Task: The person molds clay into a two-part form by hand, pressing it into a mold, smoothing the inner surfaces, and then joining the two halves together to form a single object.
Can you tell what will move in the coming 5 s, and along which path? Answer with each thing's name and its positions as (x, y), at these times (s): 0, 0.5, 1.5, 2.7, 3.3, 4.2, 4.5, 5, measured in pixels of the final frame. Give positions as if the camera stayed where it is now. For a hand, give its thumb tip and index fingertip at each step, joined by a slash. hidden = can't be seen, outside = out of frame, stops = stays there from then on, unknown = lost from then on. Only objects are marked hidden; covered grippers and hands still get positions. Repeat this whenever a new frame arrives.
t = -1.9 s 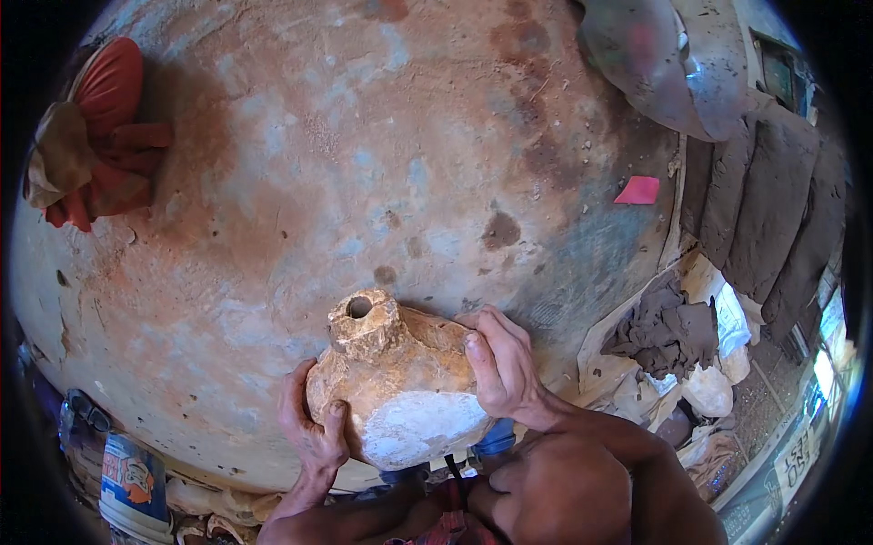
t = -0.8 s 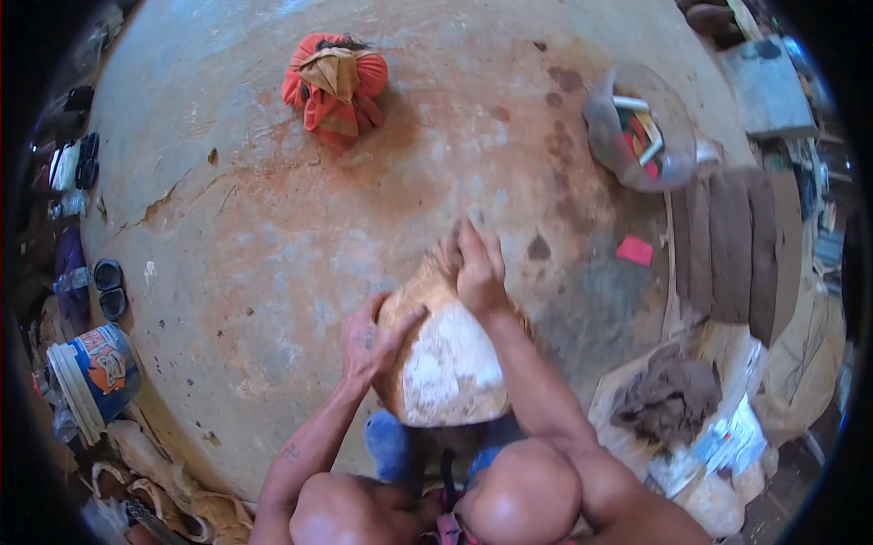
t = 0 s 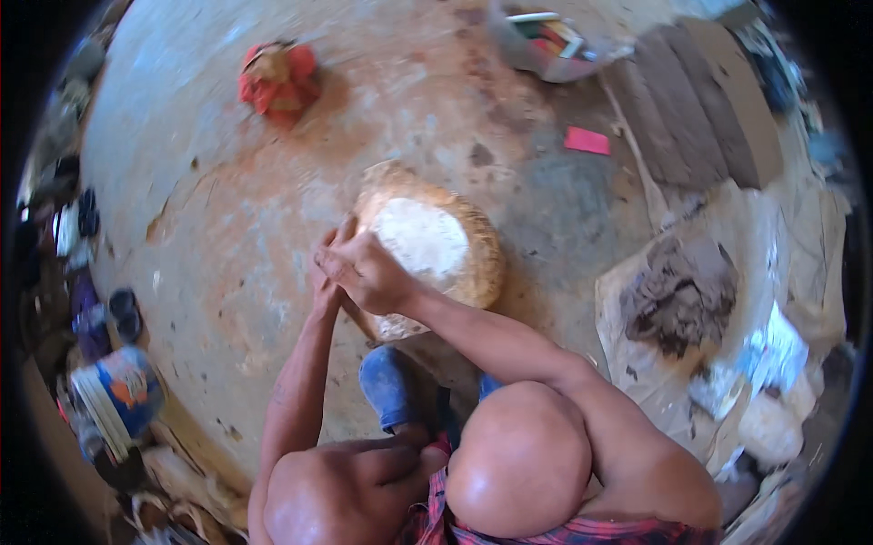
vase-shaped plaster mold with white patch: (423, 252) (383, 241) (401, 281) (380, 172) (362, 147) (390, 147) stops
left hand: (354, 235)/(343, 223) (331, 252)/(321, 219) (335, 278)/(334, 275) (321, 164)/(298, 181) (323, 157)/(296, 159) (317, 117)/(316, 50) (354, 181)/(374, 102) (417, 238)/(432, 214)
right hand: (321, 257)/(335, 275) (316, 305)/(336, 309) (471, 234)/(467, 226) (320, 114)/(354, 48) (431, 205)/(461, 157) (707, 266)/(717, 274) (710, 275)/(720, 279) (711, 293)/(708, 307)

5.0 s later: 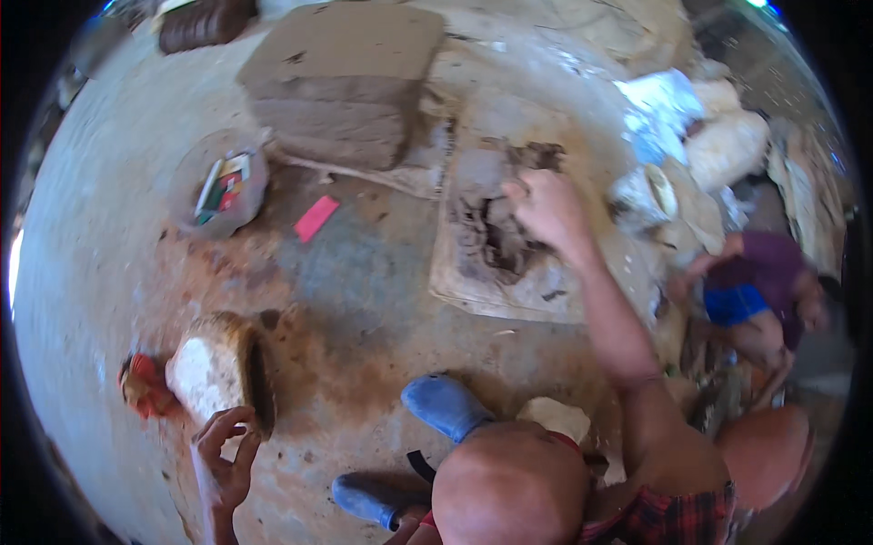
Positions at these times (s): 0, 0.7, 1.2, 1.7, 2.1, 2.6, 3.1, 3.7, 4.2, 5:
small lump of clay: hidden (297, 380) (360, 334) (320, 342) hidden hidden hidden (250, 456) (263, 456) (265, 454)
left hand: (253, 435)/(248, 413) (259, 314)/(330, 318) (312, 288)/(365, 301) (300, 300)/(326, 287) (237, 321)/(237, 311) (226, 340)/(219, 333) (183, 384)/(182, 372) (270, 452)/(216, 412) (280, 451)/(222, 417) (279, 445)/(221, 414)
right hand: (508, 186)/(525, 193) (313, 398)/(300, 368) (369, 384)/(365, 353) (339, 366)/(324, 324) (284, 359)/(260, 328) (235, 383)/(218, 371) (296, 316)/(300, 311) (282, 414)/(279, 407) (282, 435)/(273, 432) (289, 452)/(278, 438)

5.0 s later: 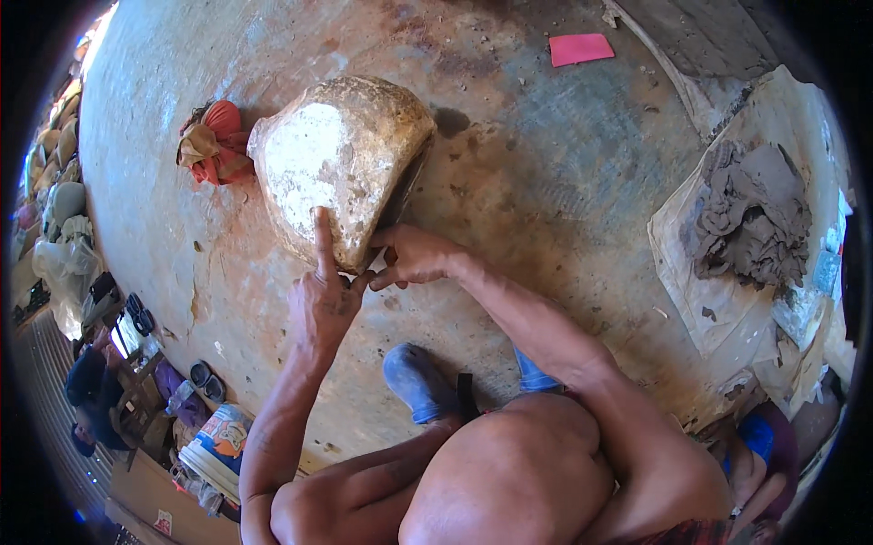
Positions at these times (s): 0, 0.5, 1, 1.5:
small lump of clay: (344, 282) (347, 277) (350, 274) (382, 284)
left hand: (365, 274)/(311, 211) (368, 272)/(312, 208) (367, 270)/(311, 208) (368, 227)/(389, 216)
right hand: (376, 291)/(366, 262) (380, 281)/(370, 247) (373, 295)/(365, 262) (398, 315)/(386, 255)

